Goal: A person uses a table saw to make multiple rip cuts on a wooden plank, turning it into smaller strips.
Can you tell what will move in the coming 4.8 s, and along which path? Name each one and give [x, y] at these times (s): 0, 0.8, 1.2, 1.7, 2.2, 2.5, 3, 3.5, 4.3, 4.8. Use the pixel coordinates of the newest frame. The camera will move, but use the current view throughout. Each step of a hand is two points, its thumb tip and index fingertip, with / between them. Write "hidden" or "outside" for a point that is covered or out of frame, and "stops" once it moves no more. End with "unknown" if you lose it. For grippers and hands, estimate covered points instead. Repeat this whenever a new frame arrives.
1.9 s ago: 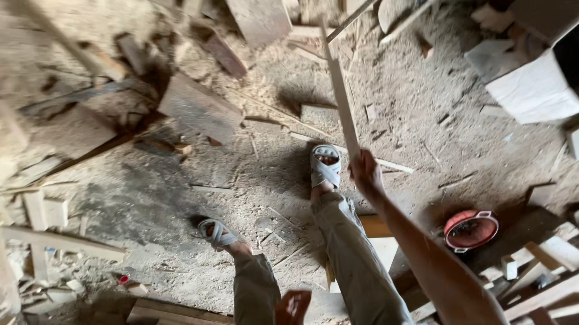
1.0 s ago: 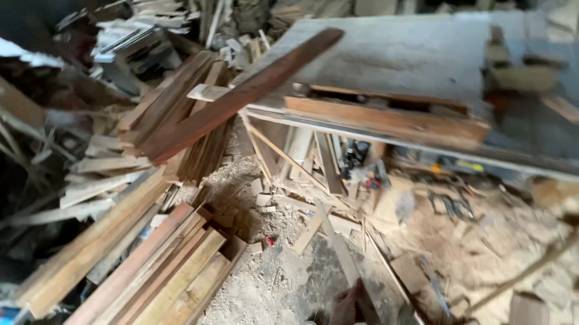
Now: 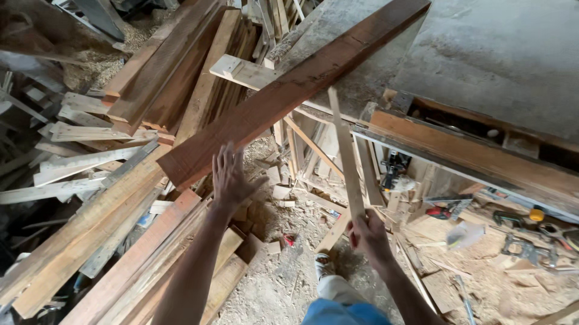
pale notched wooden stick: [347, 161] [334, 112] [328, 82] [273, 136] [290, 137] [287, 149] [282, 139] [271, 152] [260, 196] [259, 199]
long reddish-brown plank: [297, 85] [286, 107] [253, 155] [260, 176] [264, 176] [258, 183] [266, 172] [273, 179] [281, 181] [285, 182]
left hand: [271, 182]/[243, 150] [253, 160]/[232, 122] [202, 236]/[181, 187] [188, 275]/[171, 228] [194, 273]/[177, 230] [194, 277]/[180, 236] [197, 275]/[182, 235] [216, 290]/[196, 250] [241, 305]/[215, 267] [246, 308]/[220, 270]
right hand: [355, 221]/[357, 225] [337, 164]/[336, 166] [340, 120]/[339, 127] [301, 167]/[305, 179] [320, 176]/[321, 183] [316, 190]/[321, 198] [308, 180]/[314, 192] [305, 183]/[310, 194] [309, 215]/[320, 221] [308, 218]/[315, 224]

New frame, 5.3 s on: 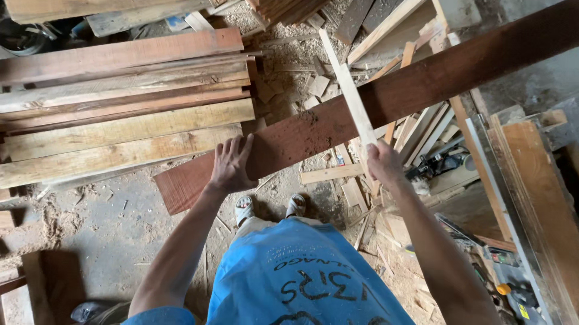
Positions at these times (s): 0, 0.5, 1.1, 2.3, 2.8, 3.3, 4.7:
pale notched wooden stick: [352, 96] [308, 132] [334, 113] [475, 95] [400, 95] [358, 119] [399, 112]
long reddish-brown plank: [369, 106] [367, 111] [358, 114] [353, 119] [351, 121] [347, 121] [334, 133]
left hand: [254, 188]/[253, 140] [258, 194]/[255, 147] [255, 191]/[253, 144] [243, 195]/[240, 151] [239, 206]/[234, 161] [245, 202]/[241, 156] [249, 209]/[239, 159]
right hand: [365, 153]/[369, 167] [341, 179]/[343, 185] [344, 175]/[342, 180] [454, 151]/[445, 162] [404, 158]/[396, 169] [363, 180]/[360, 188] [353, 163]/[360, 170]

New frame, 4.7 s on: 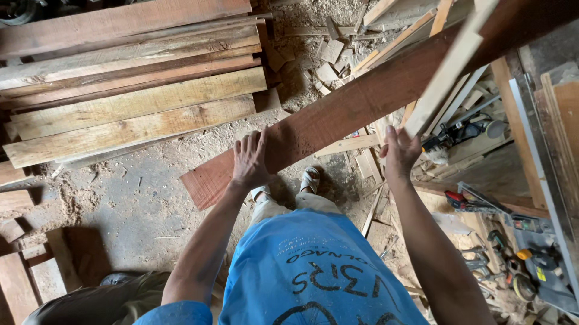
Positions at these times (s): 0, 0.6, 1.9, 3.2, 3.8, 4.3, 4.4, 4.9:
pale notched wooden stick: [450, 70] [451, 90] [459, 64] [412, 40] [490, 60] outside outside outside
long reddish-brown plank: [369, 97] [407, 88] [411, 64] [328, 23] [341, 33] [331, 56] [329, 60] [323, 75]
left hand: [277, 181]/[266, 129] [289, 192]/[267, 141] [374, 105]/[360, 94] [329, 60]/[316, 41] [334, 65]/[324, 47] unknown
right hand: [391, 130]/[398, 138] [370, 118]/[373, 120] [421, 91]/[425, 86] [397, 128]/[408, 133] [466, 143]/[476, 130] outside outside outside

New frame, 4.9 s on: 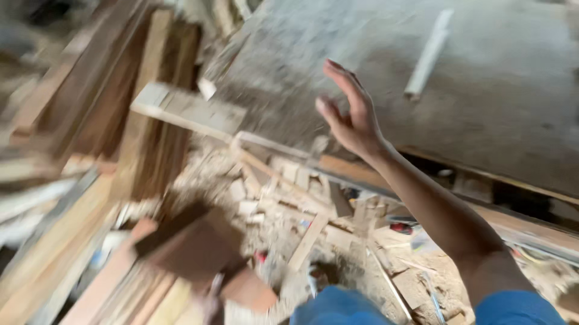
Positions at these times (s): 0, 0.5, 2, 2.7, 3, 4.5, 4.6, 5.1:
long reddish-brown plank: [206, 257] [256, 222] [444, 315] [577, 195] [525, 146] [399, 130] [399, 132] [385, 124]
left hand: [225, 285]/[225, 265] [250, 250]/[236, 243] unknown
right hand: [320, 103]/[325, 73] [245, 268]/[232, 263] [377, 316]/[377, 317] outside [568, 180]/outside [428, 118]/[435, 125] [424, 121]/[433, 123] [419, 128]/[431, 121]

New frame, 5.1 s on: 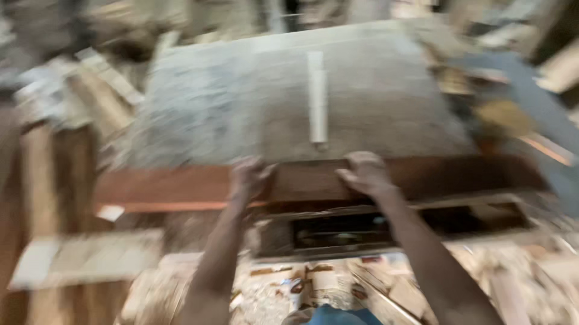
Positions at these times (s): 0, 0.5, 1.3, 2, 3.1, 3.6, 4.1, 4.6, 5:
long reddish-brown plank: [312, 182] [314, 186] [309, 191] [294, 192] [286, 202] [344, 197] [380, 194] [367, 187] [370, 176]
left hand: [278, 169]/[272, 166] [294, 174]/[275, 171] [290, 172]/[276, 186] [271, 172]/[254, 185] [253, 176]/[252, 184] [270, 173]/[258, 189] [325, 189]/[313, 164] [373, 228]/[371, 175] [379, 211]/[369, 163]
right hand: [343, 175]/[350, 163] [361, 183]/[369, 168] [363, 188]/[374, 177] [339, 188]/[352, 175] [320, 193]/[330, 180] [398, 219]/[418, 203] [411, 226]/[426, 202] [411, 220]/[429, 198] [401, 206]/[416, 185]

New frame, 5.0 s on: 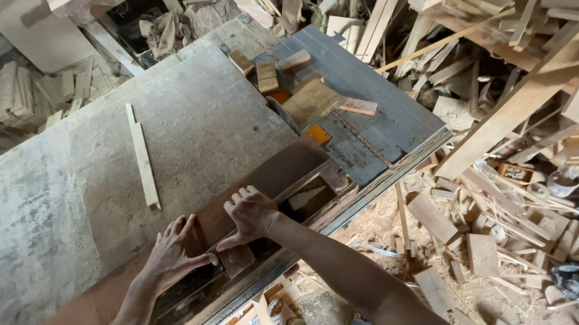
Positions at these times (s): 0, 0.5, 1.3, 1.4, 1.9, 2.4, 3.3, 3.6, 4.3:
long reddish-brown plank: [185, 240] [182, 233] [142, 255] [149, 251] [156, 240] [147, 238] [138, 238] [129, 241] [114, 251]
wooden box-frame saw fence: [237, 257] [231, 249] [248, 225] [249, 222] [253, 219] [229, 235] [227, 226] [226, 222] [232, 209]
left hand: [216, 263]/[193, 218] [211, 254]/[190, 211] [220, 234]/[199, 201] [216, 228]/[202, 206] [227, 226]/[206, 195] [214, 232]/[190, 200] [211, 222]/[189, 193] [206, 217]/[194, 189] [204, 204]/[190, 188]
right hand: [219, 255]/[238, 216] [214, 246]/[233, 209] [227, 226]/[240, 196] [228, 223]/[240, 192] [232, 218]/[244, 188] [218, 222]/[231, 190] [215, 215]/[229, 184] [215, 212]/[229, 181] [216, 202]/[233, 178]

